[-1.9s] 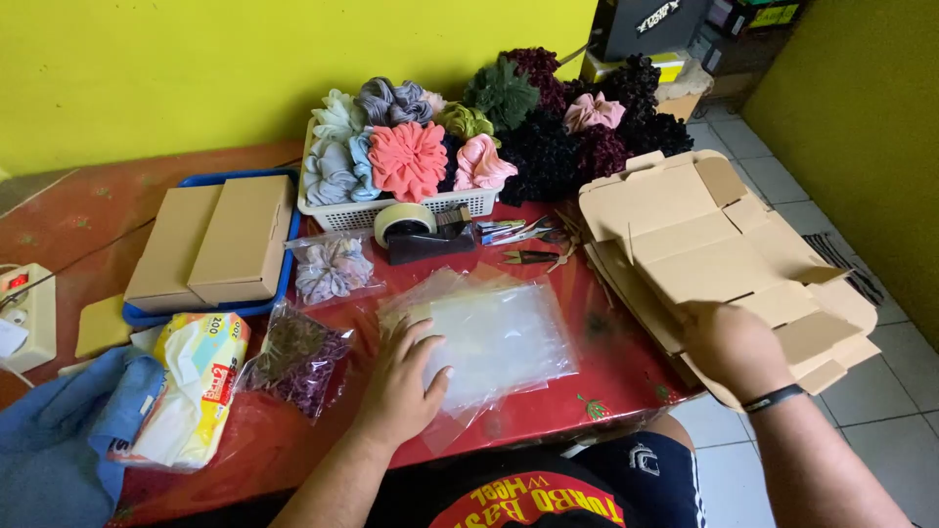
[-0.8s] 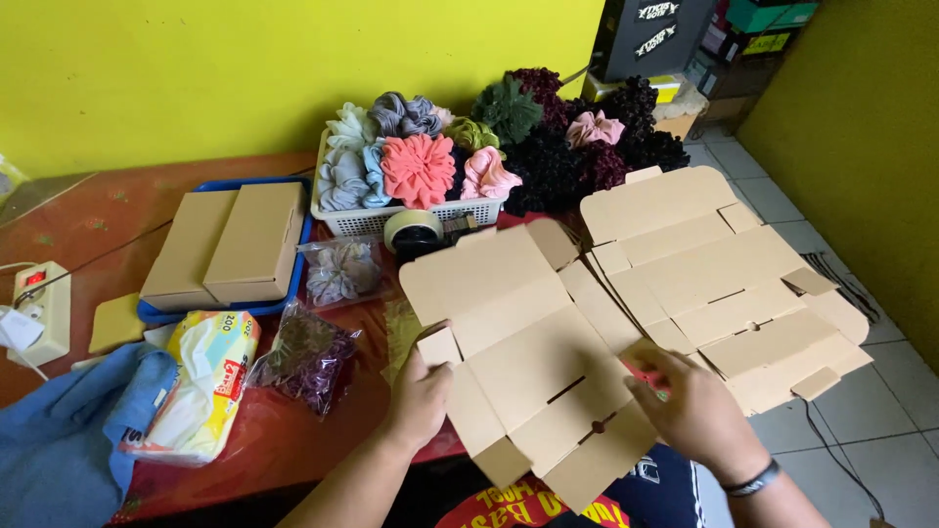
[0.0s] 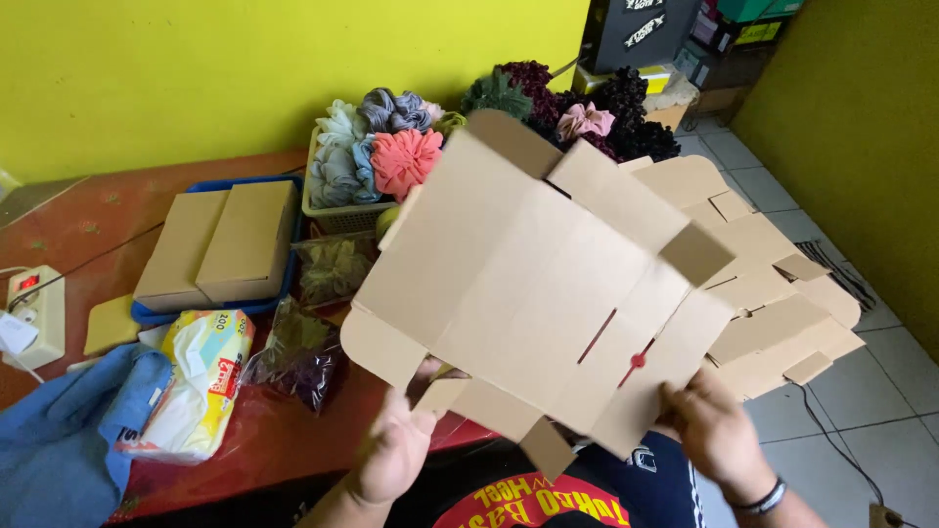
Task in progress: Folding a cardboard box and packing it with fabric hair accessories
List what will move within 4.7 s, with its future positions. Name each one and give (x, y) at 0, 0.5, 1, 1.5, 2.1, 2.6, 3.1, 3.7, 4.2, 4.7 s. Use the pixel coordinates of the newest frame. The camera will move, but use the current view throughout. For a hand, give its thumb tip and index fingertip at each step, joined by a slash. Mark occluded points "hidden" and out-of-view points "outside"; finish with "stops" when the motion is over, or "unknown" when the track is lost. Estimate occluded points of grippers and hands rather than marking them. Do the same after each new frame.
brown cardboard mailer box: (543, 293) (538, 342) (542, 370) (529, 392) (526, 396) (522, 397) (522, 390) (518, 378) (520, 386) (515, 400)
left hand: (396, 428)/(430, 364) (415, 396)/(431, 351) (472, 507)/(477, 468) (428, 374)/(420, 336) (427, 308)/(427, 299) (418, 313)/(415, 306) (423, 313)/(419, 306) (416, 308)/(415, 299) (438, 303)/(439, 308) (447, 328)/(429, 302)
right hand: (668, 389)/(651, 365) (651, 276)/(665, 285) (572, 266)/(574, 276) (532, 287)/(531, 283) (531, 287)/(529, 280) (556, 298)/(551, 292) (566, 264)/(566, 245) (590, 314)/(607, 273) (582, 307)/(573, 299) (551, 319)/(551, 290)

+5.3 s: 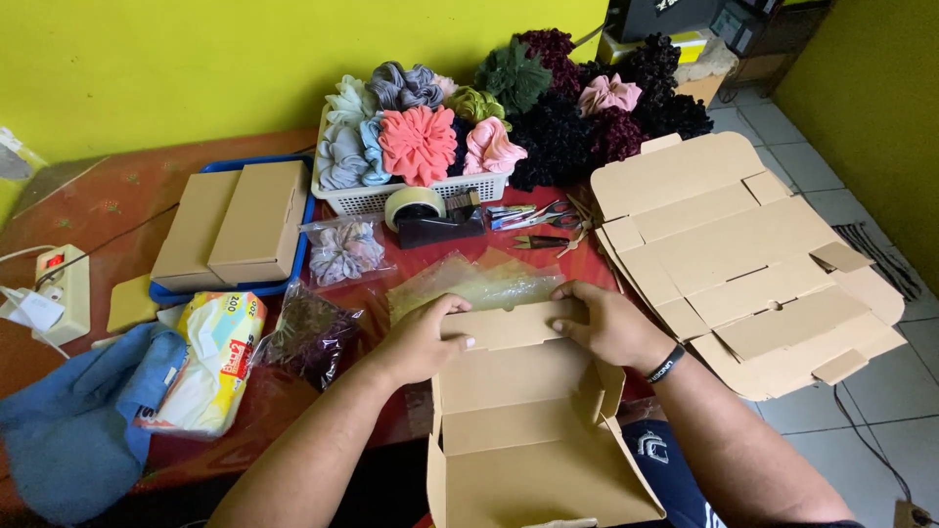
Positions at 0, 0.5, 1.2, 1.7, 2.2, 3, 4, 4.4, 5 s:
brown cardboard mailer box: (525, 408) (526, 417) (524, 419) (534, 427) (532, 416) (531, 409) (530, 383) (530, 379) (531, 370)
left hand: (468, 347)/(467, 311) (491, 336)/(491, 331) (507, 350)/(501, 331) (507, 389)/(498, 345) (483, 334)/(479, 313) (424, 413)/(429, 383) (446, 385)/(442, 372) (458, 371)/(454, 354) (456, 363)/(439, 298)
right hand: (555, 329)/(551, 300) (530, 333)/(536, 320) (524, 336)/(533, 327) (525, 378)/(515, 339) (554, 314)/(549, 288) (628, 373)/(601, 344) (608, 505)/(592, 499) (664, 406)/(630, 382) (573, 329)/(582, 250)

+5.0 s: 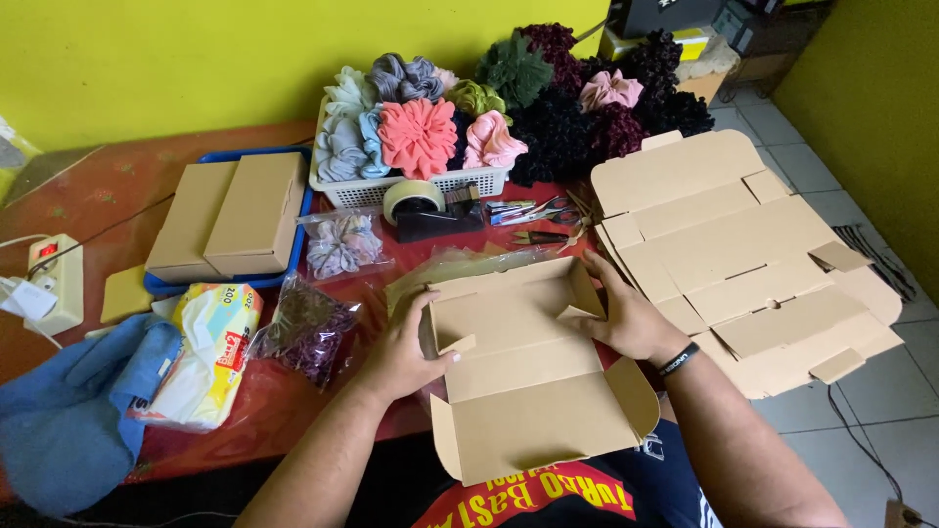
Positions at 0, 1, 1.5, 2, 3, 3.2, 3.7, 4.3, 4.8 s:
brown cardboard mailer box: (528, 367) (534, 330) (528, 299) (532, 301) (525, 315) stops
dark purple scrunchie in clear bag: (307, 329) (307, 329) (307, 329) (307, 329) (310, 320) (308, 317) (501, 325) (481, 346) (467, 327)
left hand: (453, 359)/(436, 293) (458, 369)/(441, 317) (471, 379)/(473, 346) (485, 434)/(498, 415) (345, 358)/(281, 297) (332, 345)/(280, 299) (484, 363)/(510, 299) (474, 398)/(473, 325) (369, 278)/(348, 213)
right hand: (570, 326)/(581, 248) (629, 317)/(641, 273) (615, 307)/(635, 273) (610, 243)/(599, 235) (543, 233)/(536, 212) (535, 258)/(525, 237) (559, 291)/(544, 254) (509, 382)/(512, 323) (574, 315)/(564, 273)

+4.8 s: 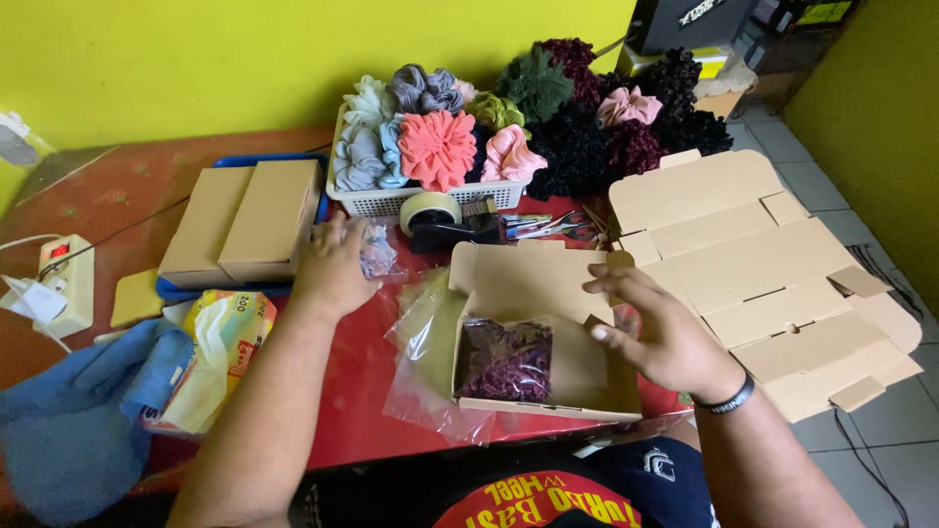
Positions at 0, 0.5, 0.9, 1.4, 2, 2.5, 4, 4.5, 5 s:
brown cardboard mailer box: (546, 334) (548, 336) (543, 334) (546, 333) (548, 334) (543, 335) (496, 318) (495, 304) (495, 298)
dark purple scrunchie in clear bag: (505, 361) (505, 361) (505, 361) (505, 361) (541, 371) (499, 381) stops
pale lilac scrunchie in clear bag: (367, 251) (389, 238) (597, 339) (584, 369) (598, 374) (574, 372) stops
left hand: (383, 288)/(365, 222) (385, 260)/(382, 215) (581, 388)/(593, 306) (570, 418)/(582, 349) (513, 344)/(517, 304) (493, 354)/(463, 301) (435, 321)/(390, 302) (438, 314)/(416, 280) (434, 296)/(422, 287)
right hand: (597, 336)/(586, 292) (627, 341)/(622, 311) (598, 325)/(617, 276) (593, 389)/(584, 327) (597, 363)/(581, 342) (580, 349)/(609, 311) (563, 306)/(572, 290) (559, 302)/(553, 295) (560, 279)/(571, 267)

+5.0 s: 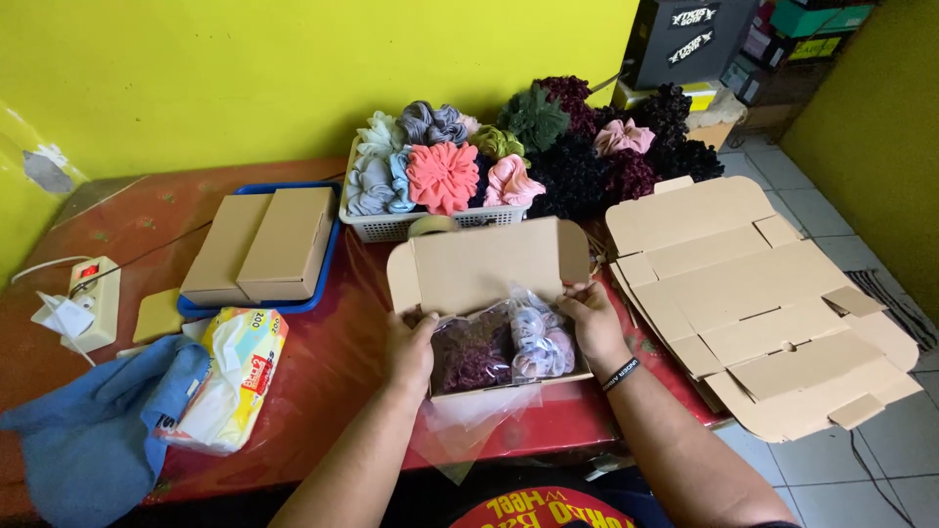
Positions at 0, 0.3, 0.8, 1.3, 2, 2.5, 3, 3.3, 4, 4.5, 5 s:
brown cardboard mailer box: (496, 315) (499, 325) (502, 331) (506, 351) (516, 356) stops
pale lilac scrunchie in clear bag: (540, 342) (540, 342) (540, 342) (540, 342) (540, 342) (558, 355) (571, 375) (571, 375) (571, 375) hidden hidden
left hand: (437, 313)/(426, 305) (438, 316)/(434, 314) (480, 358)/(414, 299) (465, 339)/(423, 303) (477, 378)/(416, 328) (482, 374)/(425, 323) (480, 373)/(431, 319) (481, 380)/(430, 323) (464, 410)/(448, 368) (470, 398)/(458, 382) (511, 400)/(511, 378)
right hand: (559, 297)/(569, 286) (548, 299)/(552, 296) (510, 332)/(535, 275) (528, 335)/(553, 307) (580, 374)/(587, 350) (522, 372)/(525, 344) (625, 327)/(604, 308) (597, 333)/(584, 305) (600, 386)/(589, 340) (596, 381)/(579, 353) (545, 392)/(540, 376)

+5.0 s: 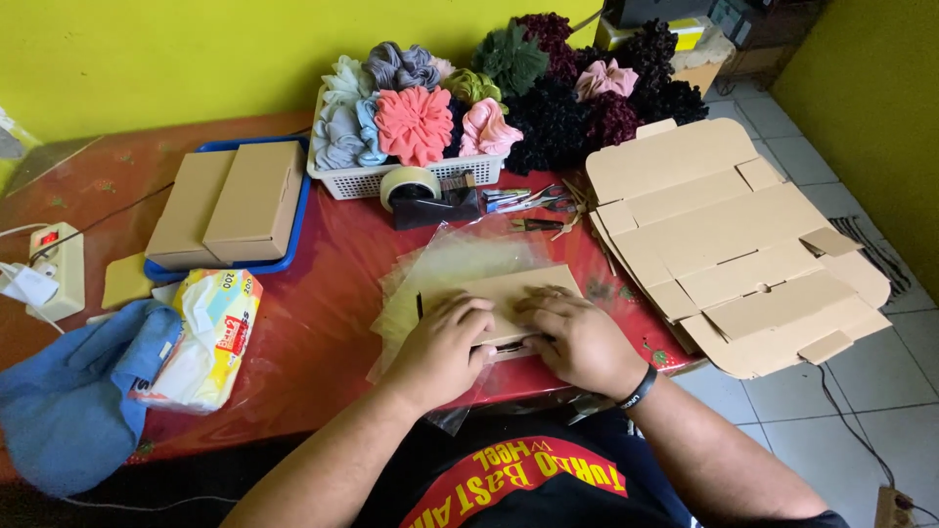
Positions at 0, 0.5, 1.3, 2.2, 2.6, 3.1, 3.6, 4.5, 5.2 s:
left hand: (490, 351)/(489, 329) (489, 353)/(489, 341) (491, 347)/(490, 346) (492, 332)/(487, 334) (495, 327)/(491, 335) (497, 330)/(491, 333) (499, 327)/(494, 334) (483, 346)/(488, 330) (467, 345)/(483, 338)
right hand: (522, 342)/(517, 325) (526, 342)/(523, 337) (526, 339)/(523, 339) (516, 329)/(521, 331) (518, 324)/(532, 333) (524, 319)/(536, 328) (530, 318)/(537, 327) (528, 338)/(532, 327) (525, 341)/(531, 337)

